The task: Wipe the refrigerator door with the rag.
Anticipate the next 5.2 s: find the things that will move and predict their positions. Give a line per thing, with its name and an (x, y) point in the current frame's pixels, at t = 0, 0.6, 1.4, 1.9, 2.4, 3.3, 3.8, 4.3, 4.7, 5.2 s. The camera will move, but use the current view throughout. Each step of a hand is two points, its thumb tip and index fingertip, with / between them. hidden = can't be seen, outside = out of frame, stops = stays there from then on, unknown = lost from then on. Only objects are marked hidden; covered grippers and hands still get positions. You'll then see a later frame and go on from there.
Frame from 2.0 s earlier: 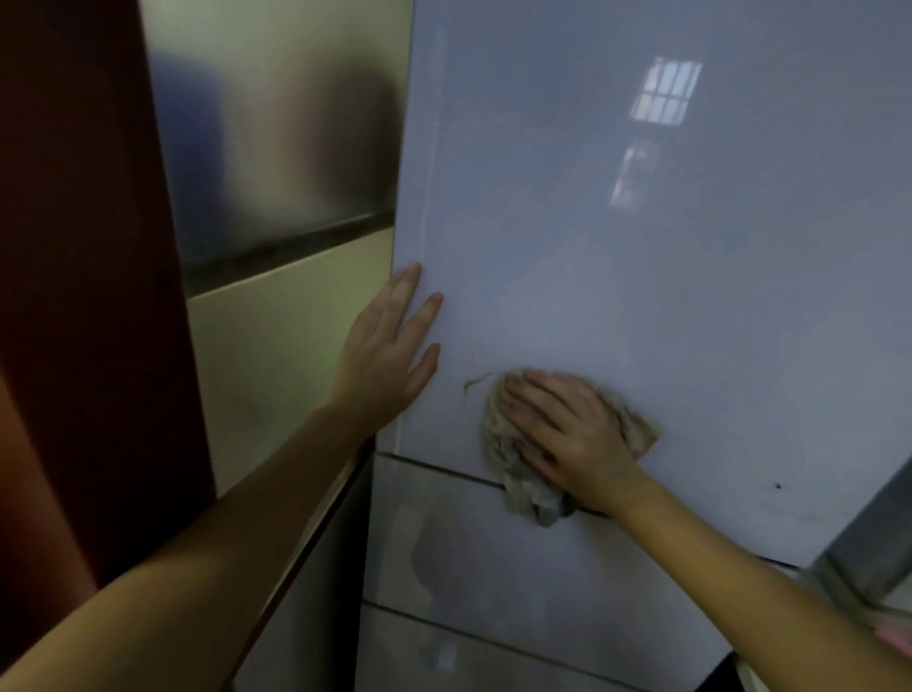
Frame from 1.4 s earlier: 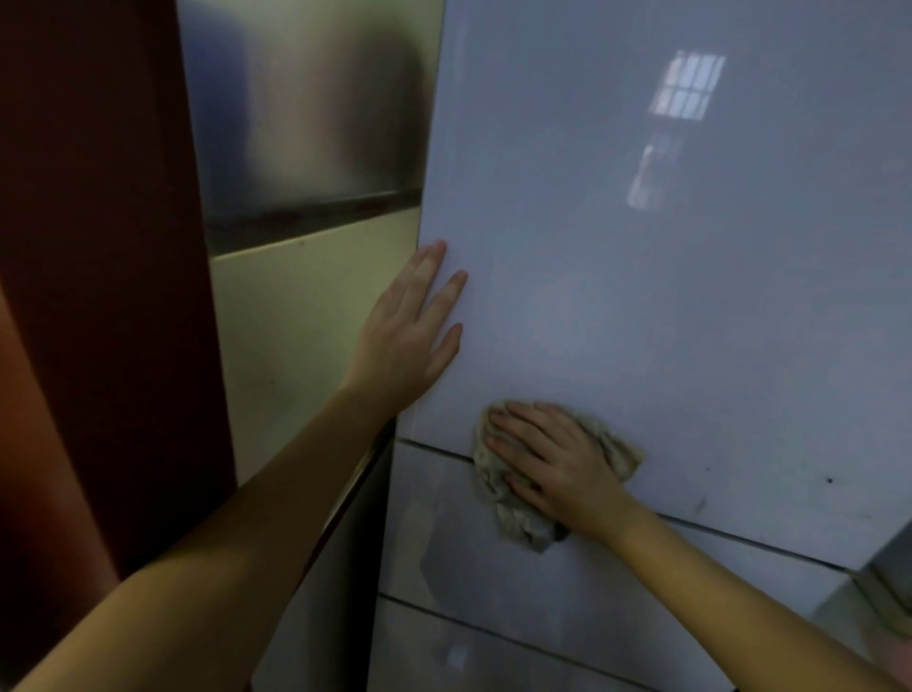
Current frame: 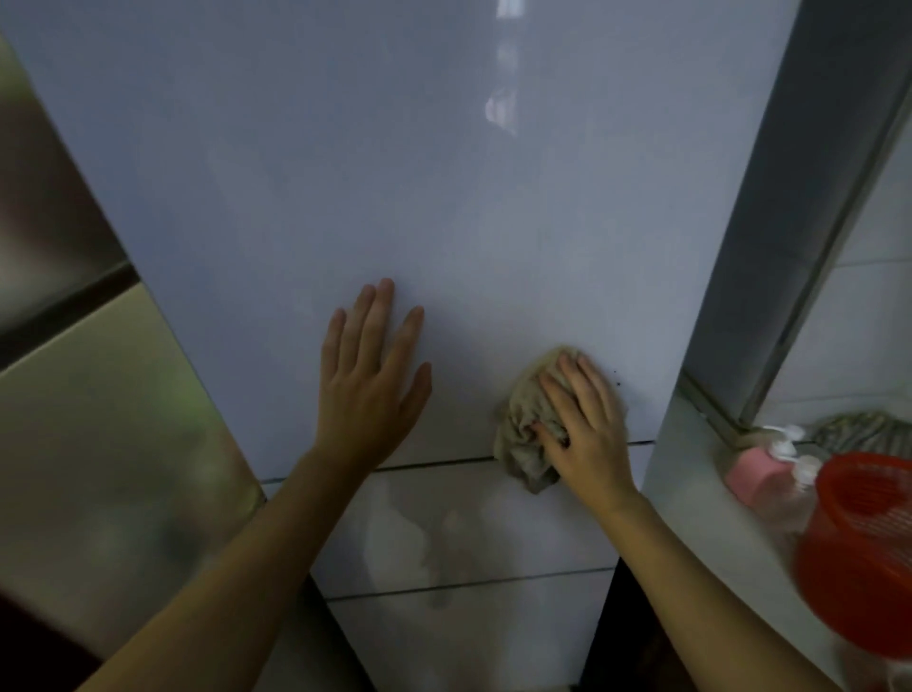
gray-beige rag: (547, 418) (553, 397) (607, 426) (610, 441) (602, 445) (593, 464) (635, 393) (658, 162) outside outside
left hand: (419, 355)/(405, 305) (424, 348)/(402, 299) (469, 402)/(448, 360) (477, 411)/(457, 373) (476, 403)/(454, 371) (478, 406)/(454, 371) (478, 335)/(450, 292) (399, 154)/(354, 76) (266, 10)/outside (233, 30)/outside
right hand: (540, 406)/(548, 368) (547, 386)/(578, 342) (608, 420)/(640, 380) (611, 429)/(636, 397) (581, 443)/(593, 404) (574, 456)/(561, 429) (617, 384)/(623, 338) (634, 121)/(656, 36) outside outside

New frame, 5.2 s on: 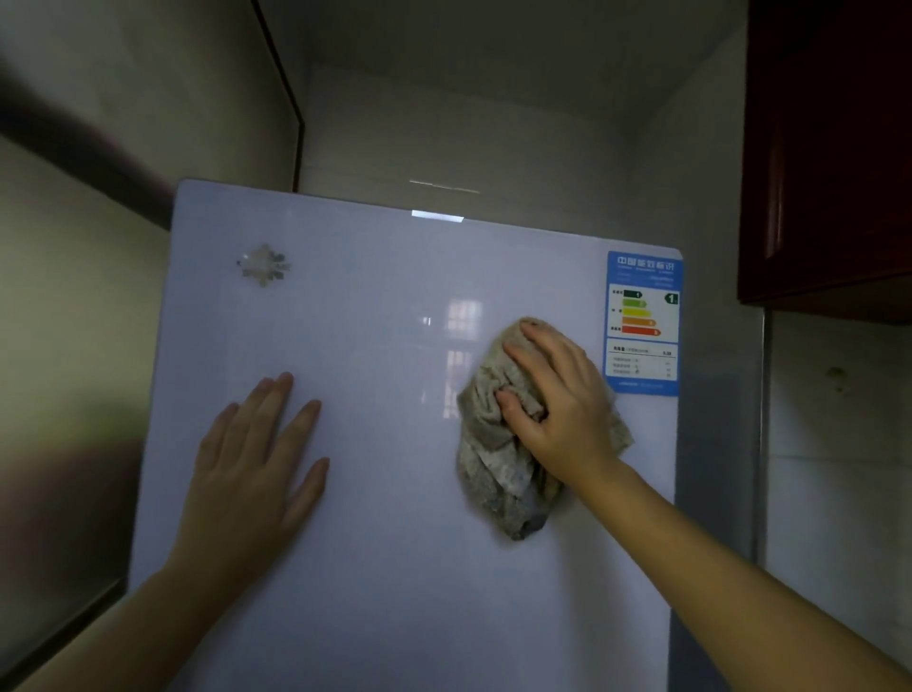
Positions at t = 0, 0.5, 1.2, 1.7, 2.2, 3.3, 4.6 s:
gray-beige rag: (524, 428) (451, 420) (358, 408) (320, 294) (314, 405) (422, 428) (295, 628)
left hand: (318, 459)/(303, 400) (304, 457)/(292, 400) (235, 475)/(225, 419) (233, 490)/(225, 436) (224, 493)/(210, 438) (222, 504)/(211, 448) (177, 653)/(159, 593)
right hand: (505, 383)/(514, 339) (415, 388)/(424, 330) (309, 390)/(300, 329) (274, 261)/(278, 207) (268, 383)/(265, 319) (395, 397)/(403, 341) (240, 650)/(218, 593)

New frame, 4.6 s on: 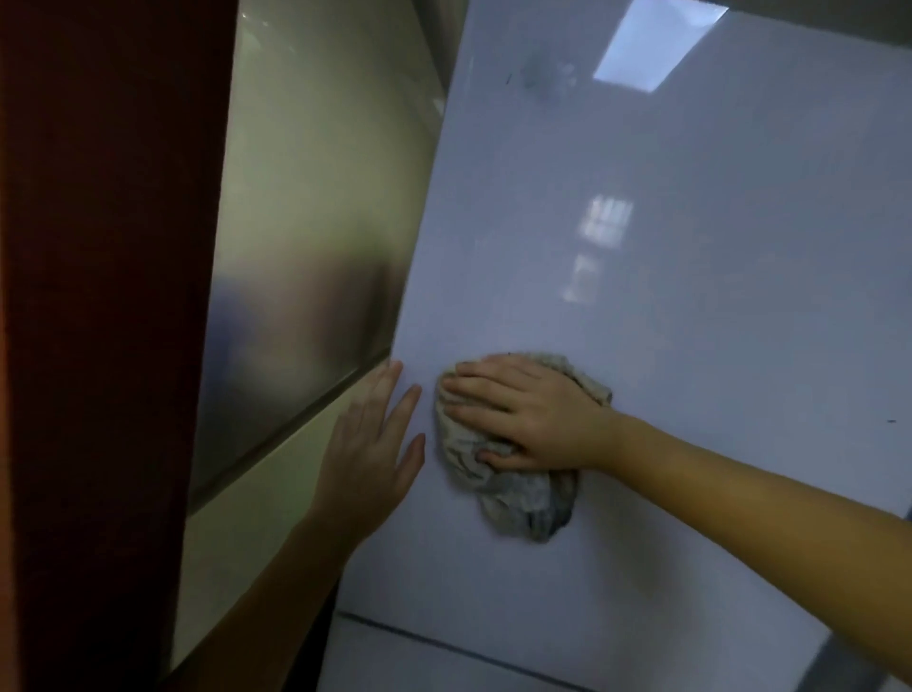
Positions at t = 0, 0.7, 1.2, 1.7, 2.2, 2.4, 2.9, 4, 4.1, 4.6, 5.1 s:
gray-beige rag: (514, 439) (535, 474) (725, 406) (857, 375) (839, 564) (839, 567) (781, 580) (710, 656) (702, 604) (605, 657) (589, 630)
left hand: (419, 429)/(408, 381) (417, 434)/(405, 387) (538, 398)/(529, 345) (662, 400)/(657, 347) (674, 410)/(671, 352) (663, 425)/(661, 374) (621, 487)/(622, 442) (496, 531)/(489, 488) (491, 524)/(482, 479) (453, 570)/(447, 523) (444, 566)/(443, 523)
right hand: (470, 441)/(453, 394) (496, 469)/(485, 420) (694, 378)/(707, 324) (831, 342)/(845, 282) (791, 541)/(794, 486) (795, 537)/(806, 484) (752, 552)/(752, 516) (672, 636)/(662, 599) (670, 583)/(668, 545) (577, 636)/(581, 597) (560, 602)/(562, 567)

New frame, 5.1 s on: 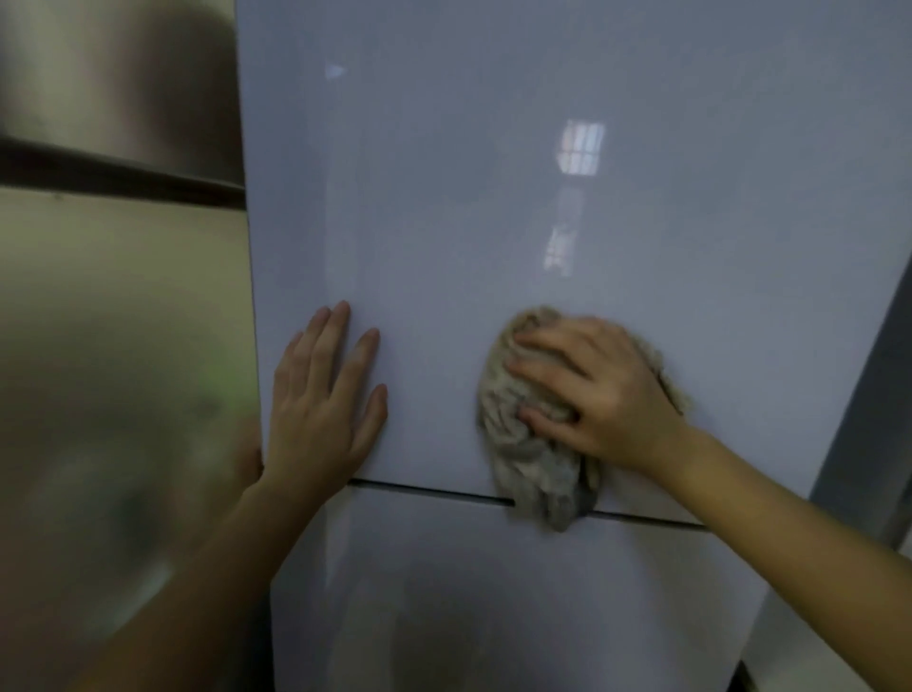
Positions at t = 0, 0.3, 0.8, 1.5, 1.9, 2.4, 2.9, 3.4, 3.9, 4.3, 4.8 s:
gray-beige rag: (559, 412) (501, 379) (463, 447) (413, 477) (379, 336) (467, 368) outside outside outside outside outside
left hand: (376, 381)/(363, 326) (342, 375)/(325, 321) (319, 393)/(314, 342) (301, 404)/(298, 359) (303, 404)/(297, 356) (316, 353)/(303, 298) outside outside outside outside outside
right hand: (520, 389)/(516, 348) (467, 355)/(471, 315) (423, 434)/(419, 400) (374, 472)/(372, 440) (341, 313)/(349, 270) (427, 356)/(428, 316) outside outside outside outside outside

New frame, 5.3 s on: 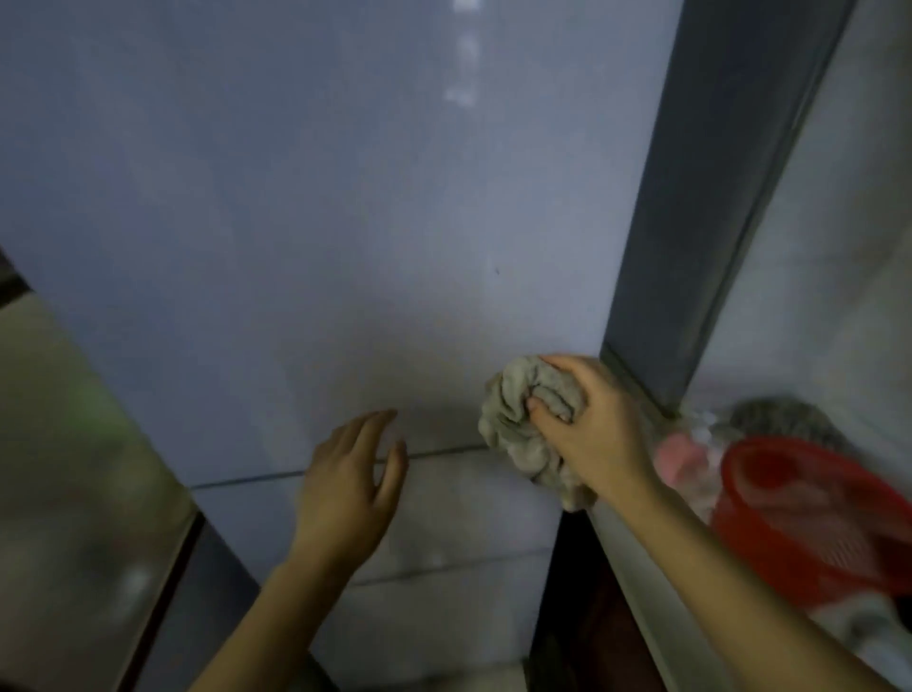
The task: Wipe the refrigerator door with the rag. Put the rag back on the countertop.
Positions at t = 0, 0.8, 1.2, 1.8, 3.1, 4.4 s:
gray-beige rag: (534, 425) outside outside hidden hidden hidden
left hand: (401, 444)/(397, 416) outside outside outside unknown
right hand: (532, 404)/(536, 370) outside outside unknown

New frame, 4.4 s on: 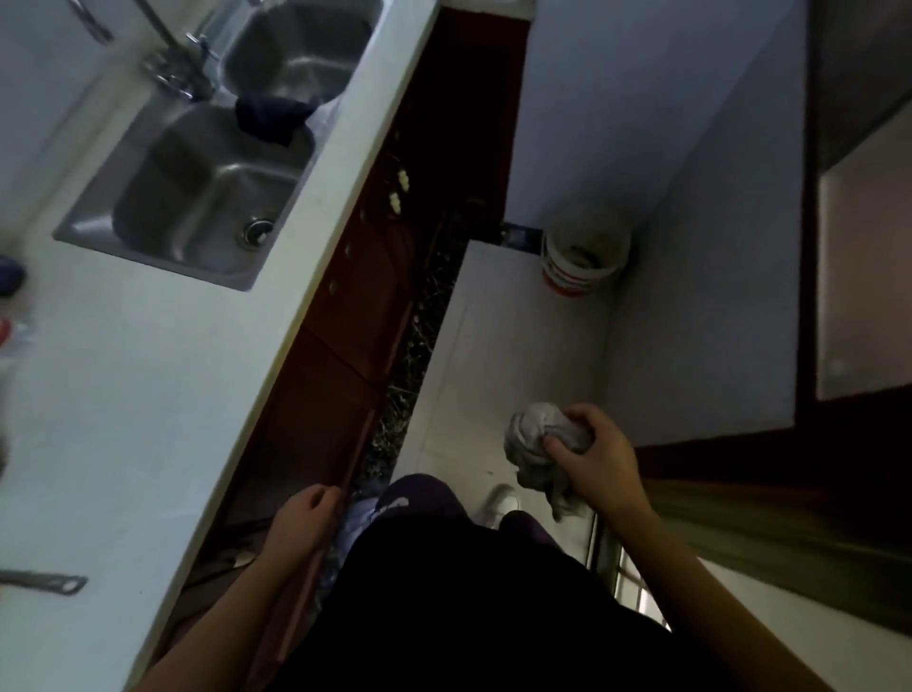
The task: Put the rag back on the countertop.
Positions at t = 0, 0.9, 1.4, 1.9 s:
gray-beige rag: (546, 452) (532, 215) (398, 171) (159, 192)
left hand: (335, 494)/(333, 518) (360, 246)/(367, 261) (287, 296)/(310, 317) (153, 377)/(177, 373)
right hand: (543, 440)/(557, 418) (532, 200)/(539, 189) (389, 162)/(386, 152) (137, 185)/(118, 169)

